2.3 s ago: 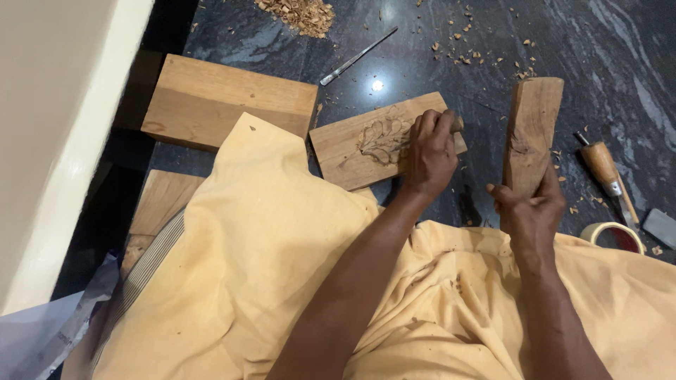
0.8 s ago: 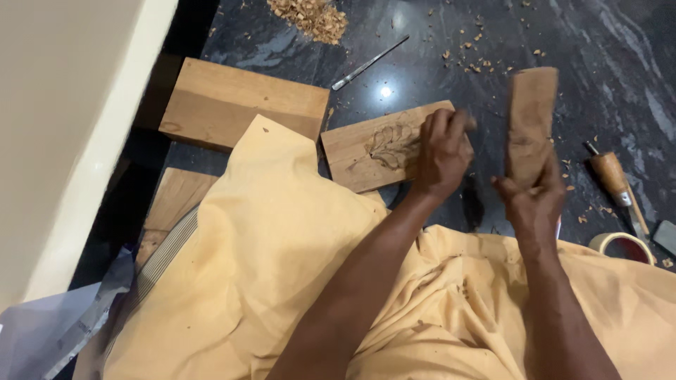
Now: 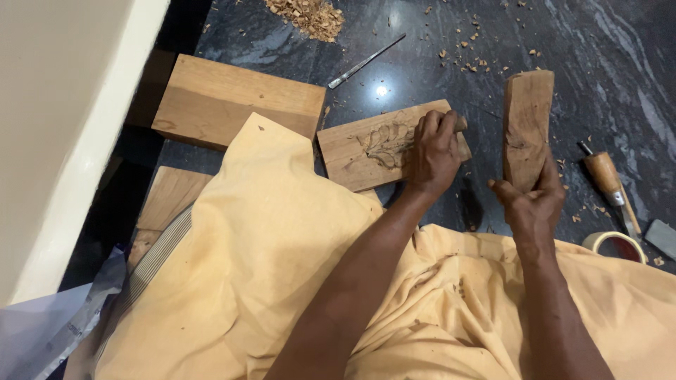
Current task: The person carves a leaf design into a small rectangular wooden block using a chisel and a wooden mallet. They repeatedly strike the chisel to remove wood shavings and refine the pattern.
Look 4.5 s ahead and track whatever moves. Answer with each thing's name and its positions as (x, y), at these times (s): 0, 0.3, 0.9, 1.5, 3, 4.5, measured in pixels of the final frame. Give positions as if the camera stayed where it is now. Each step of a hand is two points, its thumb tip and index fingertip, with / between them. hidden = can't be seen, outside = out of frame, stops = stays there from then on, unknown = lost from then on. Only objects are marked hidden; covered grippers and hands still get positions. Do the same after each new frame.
wooden block mallet: (526, 133) (500, 132) (517, 118) (531, 130) (544, 119) (514, 108)
small wooden-handled carving chisel: (440, 132) (439, 133) (436, 130) (437, 131) (438, 131) (426, 126)
left hand: (452, 132)/(455, 112) (450, 135)/(456, 116) (446, 132)/(451, 114) (449, 130)/(455, 115) (450, 131)/(455, 111) (434, 127)/(440, 107)
right hand: (491, 182)/(532, 139) (482, 182)/(522, 135) (490, 171)/(516, 137) (494, 175)/(534, 133) (506, 168)/(537, 133) (484, 161)/(513, 121)

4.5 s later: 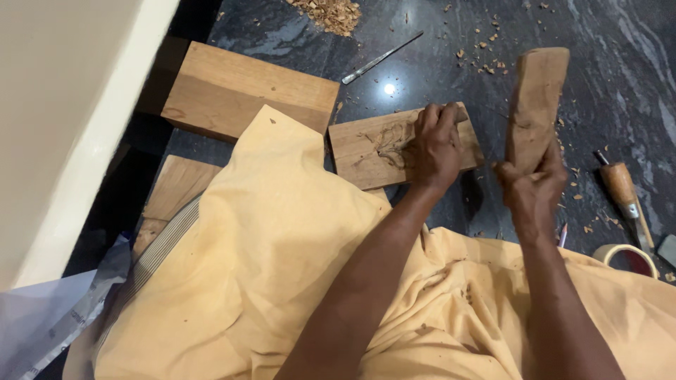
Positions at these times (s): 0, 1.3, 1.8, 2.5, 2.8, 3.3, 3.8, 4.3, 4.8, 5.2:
wooden block mallet: (534, 113) (496, 116) (489, 105) (498, 173) (495, 176) (501, 177) (501, 180) (502, 181) (515, 179) (542, 184)
small wooden-handled carving chisel: (441, 127) (439, 125) (436, 121) (375, 115) (368, 128) (395, 127) (396, 102) (398, 122) (398, 122) (385, 124)
left hand: (449, 128)/(458, 108) (446, 126)/(454, 106) (441, 124)/(448, 100) (386, 103)/(383, 96) (376, 126)/(368, 127) (404, 142)/(406, 136) (404, 124)/(405, 120) (405, 144)/(406, 142) (401, 142)/(407, 138) (397, 143)/(397, 134)
right hand: (500, 165)/(532, 126) (492, 172)/(521, 118) (494, 155)/(512, 102) (490, 222)/(509, 187) (488, 226)/(505, 195) (490, 225)/(509, 194) (490, 227)/(506, 197) (490, 228)/(508, 200) (496, 226)/(509, 207) (504, 239)/(521, 221)

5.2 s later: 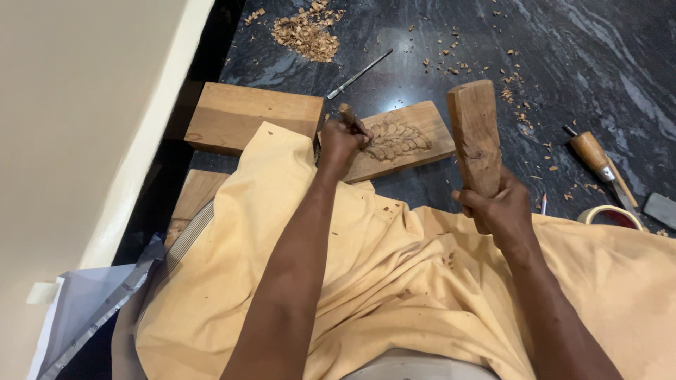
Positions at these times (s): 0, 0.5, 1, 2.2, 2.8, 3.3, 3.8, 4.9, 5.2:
wooden block mallet: (476, 141) (448, 138) (407, 147) (432, 130) (454, 129) (439, 122) (444, 125) (436, 106) (414, 114)
small wooden-handled carving chisel: (354, 122) (367, 134) hidden (372, 132) (361, 127) (367, 129) (347, 119) (371, 127) (374, 130)
left hand: (367, 137)/(365, 129) (370, 139)/(375, 136) (370, 139)/(378, 135) (367, 140)/(376, 137) (370, 139)/(370, 132) (367, 140)/(374, 138) (359, 125)/(362, 121) (371, 139)/(377, 139) (375, 139)/(379, 135)
right hand: (456, 192)/(469, 177) (443, 185)/(476, 152) (426, 183)/(438, 140) (427, 175)/(473, 123) (445, 181)/(488, 129) (434, 176)/(477, 117) (440, 177)/(478, 124) (430, 164)/(479, 103) (425, 164)/(453, 107)

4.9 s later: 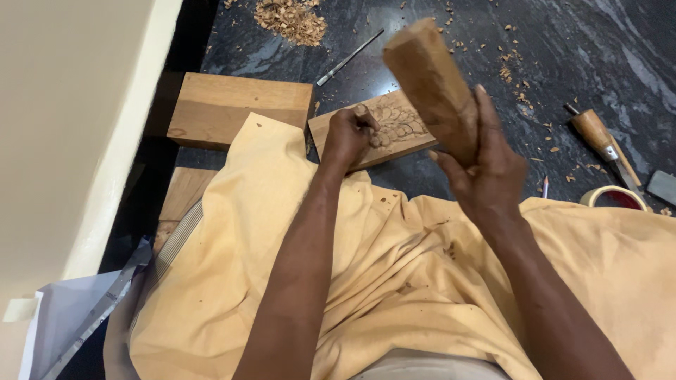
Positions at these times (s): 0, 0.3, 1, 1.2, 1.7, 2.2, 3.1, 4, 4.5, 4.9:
wooden block mallet: (435, 95) (412, 104) (448, 104) (424, 83) (452, 87) (382, 113) (388, 111) (450, 72) (470, 97) (462, 90)
small wooden-handled carving chisel: (367, 118) (369, 120) (356, 119) (364, 122) (348, 117) (355, 121) (367, 127) (375, 118) (354, 111) (360, 115)
left hand: (367, 130)/(373, 130) (371, 130)/(375, 126) (370, 118)/(369, 125) (374, 121)/(369, 129) (367, 118)/(364, 122) (379, 125)/(375, 116) (379, 132)/(379, 126) (383, 132)/(381, 131) (376, 123)/(370, 119) (377, 127)/(369, 116)
right hand: (431, 157)/(482, 90) (425, 156)/(454, 95) (442, 162)/(483, 102) (422, 149)/(464, 83) (439, 152)/(483, 92) (419, 156)/(416, 97) (425, 155)/(427, 99) (433, 139)/(495, 73) (455, 157)/(499, 102) (451, 153)/(495, 94)

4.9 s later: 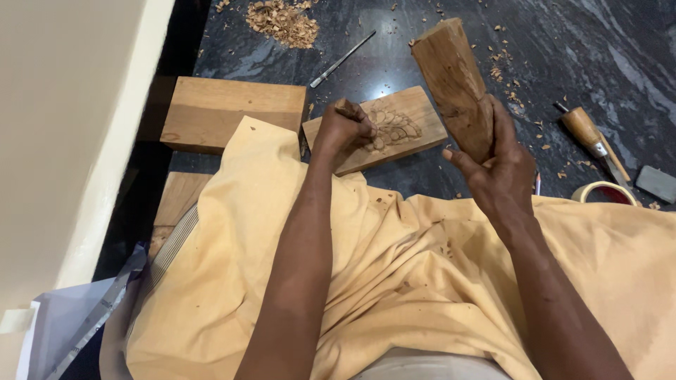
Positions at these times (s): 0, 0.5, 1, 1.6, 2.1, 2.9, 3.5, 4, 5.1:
wooden block mallet: (456, 91) (443, 78) (447, 79) (369, 82) (405, 81) (407, 63) (432, 91) (439, 82) (463, 150)
small wooden-handled carving chisel: (355, 116) (363, 120) (355, 119) (362, 122) (360, 122) (359, 122) (349, 111) (362, 123) (369, 82)
left hand: (372, 128)/(364, 117) (374, 133)/(373, 131) (372, 134)/(367, 128) (375, 136)/(372, 133) (374, 132)/(371, 133) (376, 138)/(372, 137) (369, 123)/(367, 119) (377, 133)/(370, 127) (392, 85)/(383, 79)
right hand: (445, 154)/(488, 95) (430, 150)/(476, 84) (439, 145)/(481, 83) (411, 129)/(406, 73) (424, 139)/(443, 75) (408, 129)/(451, 53) (439, 150)/(471, 87) (441, 145)/(481, 79) (449, 176)/(456, 175)

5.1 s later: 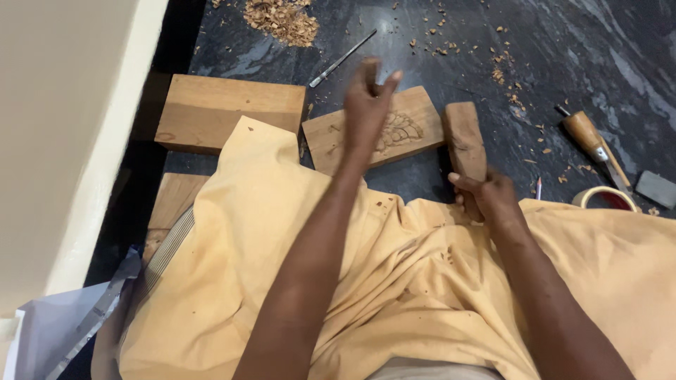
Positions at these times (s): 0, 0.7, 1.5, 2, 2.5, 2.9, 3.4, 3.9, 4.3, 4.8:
wooden block mallet: (467, 151) (471, 161) (512, 143) (512, 124) (487, 139) (495, 133) (477, 140) (467, 145) (463, 146) (500, 131)
small wooden-handled carving chisel: (372, 78) (421, 132) (415, 133) (412, 134) (411, 135) (412, 136) (409, 137) (406, 137) (404, 138) (412, 134)
left hand: (395, 82)/(386, 76) (447, 127)/(449, 115) (445, 127)/(443, 116) (440, 134)/(440, 129) (439, 137)/(440, 130) (439, 138)/(439, 132) (435, 138)/(439, 132) (431, 139)/(434, 132) (429, 137)/(433, 131) (441, 127)/(440, 122)
right hand: (452, 178)/(458, 176) (462, 185)/(459, 189) (481, 178)/(491, 176) (477, 169)/(500, 158) (461, 183)/(477, 174) (464, 179)/(479, 173) (458, 187)/(474, 176) (455, 190)/(469, 176) (453, 191)/(470, 174) (467, 179)/(483, 168)

